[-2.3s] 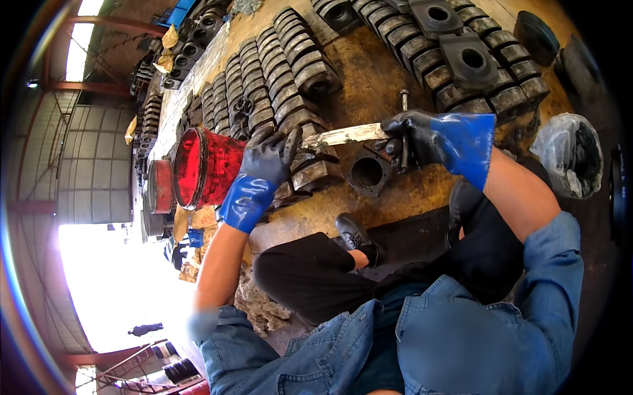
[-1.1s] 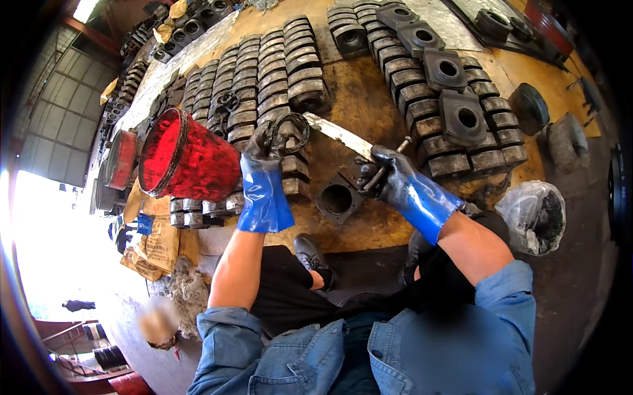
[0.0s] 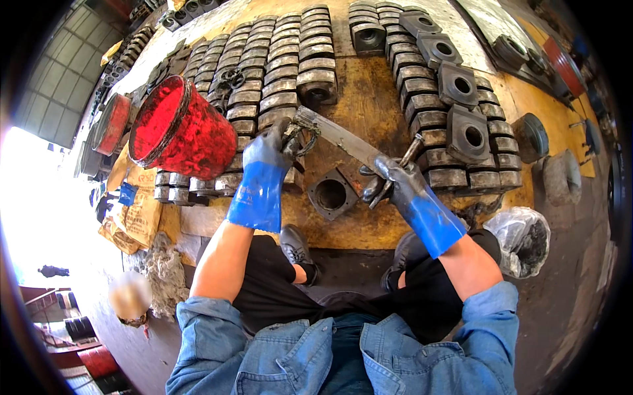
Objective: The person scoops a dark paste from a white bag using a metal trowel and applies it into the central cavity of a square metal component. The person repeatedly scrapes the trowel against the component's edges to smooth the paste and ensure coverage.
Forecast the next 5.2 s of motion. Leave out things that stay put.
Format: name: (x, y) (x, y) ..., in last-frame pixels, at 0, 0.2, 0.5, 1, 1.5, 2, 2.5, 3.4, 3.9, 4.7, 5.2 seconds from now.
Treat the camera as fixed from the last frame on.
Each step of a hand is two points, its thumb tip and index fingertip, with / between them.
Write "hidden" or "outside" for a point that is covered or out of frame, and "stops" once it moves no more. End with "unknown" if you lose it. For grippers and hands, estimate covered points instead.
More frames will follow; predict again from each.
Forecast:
flat metal scraper blade: (343, 138) (341, 134) (341, 152) (336, 154) (339, 150) (347, 138) (340, 142) (349, 144) (344, 146) (339, 146) (345, 133)
long steel bolt: (397, 171) (404, 169) (403, 194) (395, 194) (399, 182) (405, 167) (393, 169) (415, 168) (412, 162) (410, 164) (415, 160)
greasy dark metal rings: (300, 137) (291, 138) (287, 145) (294, 153) (295, 151) (288, 126) (284, 115) (287, 118) (286, 115) (287, 107) (278, 107)
left hand: (295, 141)/(287, 121) (277, 134)/(278, 124) (285, 142)/(284, 130) (285, 149)/(286, 141) (277, 148)/(283, 139) (283, 131)/(282, 120) (280, 124)/(278, 113) (270, 131)/(270, 119) (272, 127)/(274, 116) (294, 136)/(295, 119) (280, 132)/(283, 116)
right hand: (381, 160)/(370, 159) (385, 163)/(375, 161) (397, 191)/(386, 157) (386, 188)/(378, 158) (391, 169)/(380, 153) (392, 159)/(381, 162) (364, 173)/(357, 164) (398, 146)/(386, 161) (390, 147)/(382, 160) (392, 153)/(378, 160) (397, 142)/(384, 159)

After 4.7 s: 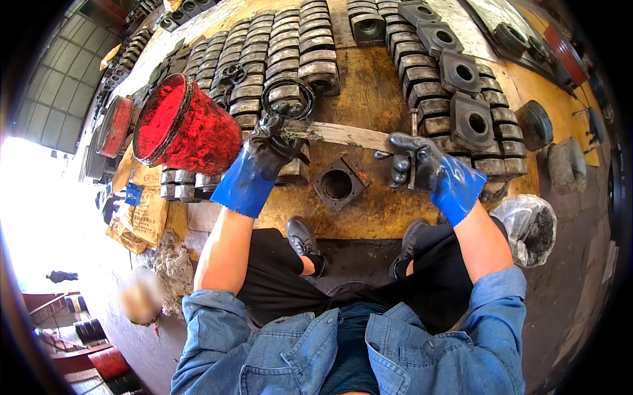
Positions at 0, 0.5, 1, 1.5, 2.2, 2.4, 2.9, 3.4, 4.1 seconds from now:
flat metal scraper blade: (341, 134) (346, 122) (351, 120) (346, 114) (344, 117) (352, 109) (561, 136) (517, 240) (510, 263)
long steel bolt: (412, 150) (417, 146) (422, 145) (417, 147) (411, 149) (418, 145) (559, 193) hidden hidden
greasy dark metal rings: (288, 99) (278, 99) (280, 101) (269, 95) (276, 97) (281, 101) hidden hidden hidden
left hand: (295, 127)/(296, 110) (282, 124)/(284, 108) (265, 115)/(275, 106) (265, 118)/(272, 106) (264, 119)/(275, 107) (279, 125)/(287, 110) unknown
right hand: (394, 139)/(380, 148) (399, 129)/(386, 146) (402, 127)/(389, 141) (402, 125)/(385, 137) (394, 127)/(381, 141) (402, 124)/(387, 136) (572, 169)/(565, 166) (506, 258)/(508, 256) (496, 290)/(499, 284)

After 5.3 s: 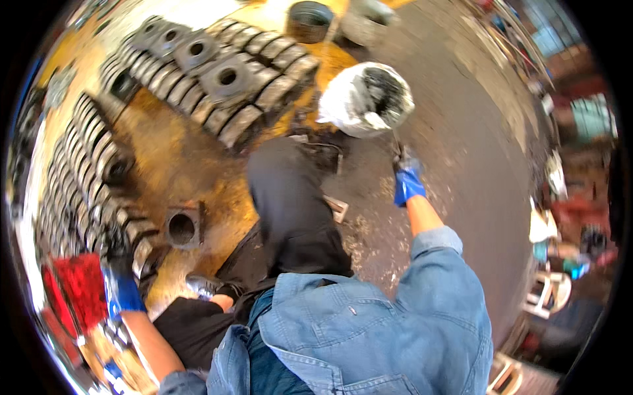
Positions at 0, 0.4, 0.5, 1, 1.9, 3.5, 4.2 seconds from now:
flat metal scraper blade: (395, 133) (425, 174) (424, 137) (75, 201) (108, 230) (117, 224) (132, 201)
long steel bolt: hidden hidden hidden (152, 192) (168, 214) (174, 212) (184, 180)
greasy dark metal rings: (107, 222) (100, 213) (92, 222) (98, 252) (112, 234) (107, 234) (111, 214)
left hand: (105, 239)/(108, 223) (100, 229)/(103, 213) (94, 231)/(95, 216) (129, 235)/(119, 220) (99, 232)/(101, 222) (105, 232)/(104, 219) (113, 231)/(111, 222)
right hand: (401, 154)/(402, 152) (421, 178)/(423, 168) (428, 148)/(428, 138) (130, 200)/(114, 188) (152, 230)/(146, 233) (159, 213)/(153, 221) (163, 192)/(162, 193)

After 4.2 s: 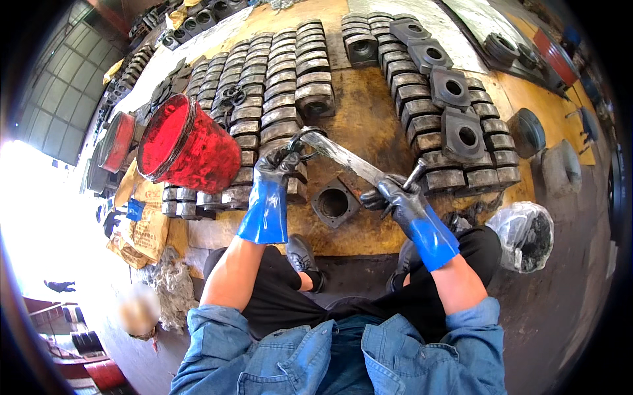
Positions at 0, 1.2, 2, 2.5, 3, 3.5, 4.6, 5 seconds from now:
flat metal scraper blade: (343, 157) (332, 175) (333, 168) (336, 180) (331, 177) (333, 173) (342, 173) (342, 165)
long steel bolt: (404, 189) (367, 200) (372, 202) (374, 197) (373, 196) (378, 192) (385, 197) (393, 192)
greasy dark metal rings: (307, 144) (296, 164) (279, 170) (292, 180) (299, 179) (298, 177) (297, 147) (286, 130)
left hand: (296, 157)/(298, 149) (309, 142)/(306, 144) (277, 158)/(269, 157) (286, 177)/(282, 172) (295, 173)/(294, 171) (294, 171)/(293, 166) (288, 148)/(288, 137) (271, 134)/(272, 132)
right hand: (381, 181)/(373, 178) (365, 190)/(357, 180) (377, 196)/(372, 182) (372, 196)/(365, 186) (373, 199)/(364, 183) (371, 192)/(366, 186) (358, 198)/(352, 204) (369, 187)/(364, 191)

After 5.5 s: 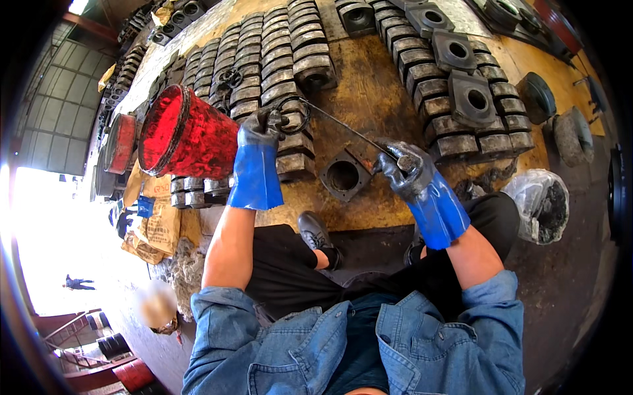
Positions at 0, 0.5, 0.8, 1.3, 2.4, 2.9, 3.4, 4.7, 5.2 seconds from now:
flat metal scraper blade: (344, 125) (349, 127) (345, 129) (350, 134) (347, 125) (349, 116) (343, 131) (353, 109) (347, 88)
long steel bolt: (404, 163) (404, 163) (401, 159) (405, 158) (405, 161) (407, 155) (407, 160) (430, 146) (428, 145)
greasy dark metal rings: (292, 116) (296, 117) (292, 113) (298, 110) (293, 119) (322, 123) (295, 102) (141, 104) hidden
left hand: (280, 119)/(281, 115) (281, 115)/(283, 113) (282, 114)/(285, 115) (290, 120)/(295, 108) (283, 119)/(286, 116) (293, 119)/(299, 116) (278, 114)/(287, 111) (121, 117)/(130, 106) (179, 127)/(227, 80)
right hand: (385, 163)/(380, 147) (384, 160)/(380, 152) (386, 159)/(378, 156) (384, 151)/(372, 158) (398, 153)/(380, 146) (389, 140)/(378, 139) (389, 146)/(379, 148) (406, 140)/(395, 134) (405, 134)/(395, 129)

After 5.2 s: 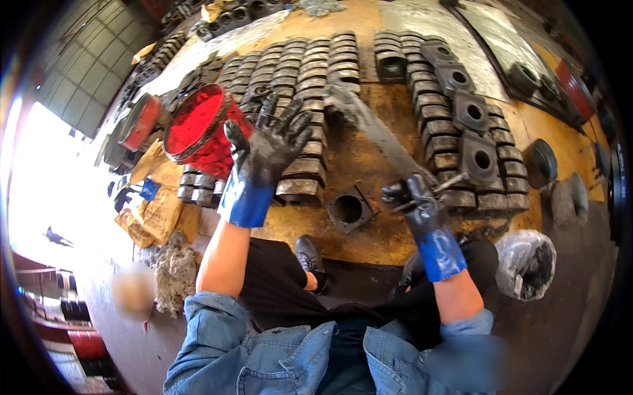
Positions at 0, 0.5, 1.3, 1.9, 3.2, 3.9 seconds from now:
flat metal scraper blade: (374, 129) (362, 136) (361, 148) (355, 147) (385, 136) (525, 272)
long steel bolt: (432, 192) (423, 189) (418, 195) (416, 198) (421, 200) (514, 301)
left hand: (228, 123)/(278, 96) (300, 134)/(345, 119) (319, 144)/(314, 112) (280, 136)/(317, 113) (353, 158)/(367, 149) (317, 152)/(334, 153)
right hand: (414, 178)/(406, 173) (387, 180)/(384, 164) (395, 184)/(389, 176) (392, 185)/(386, 177) (420, 177)/(398, 172) (515, 297)/(515, 291)

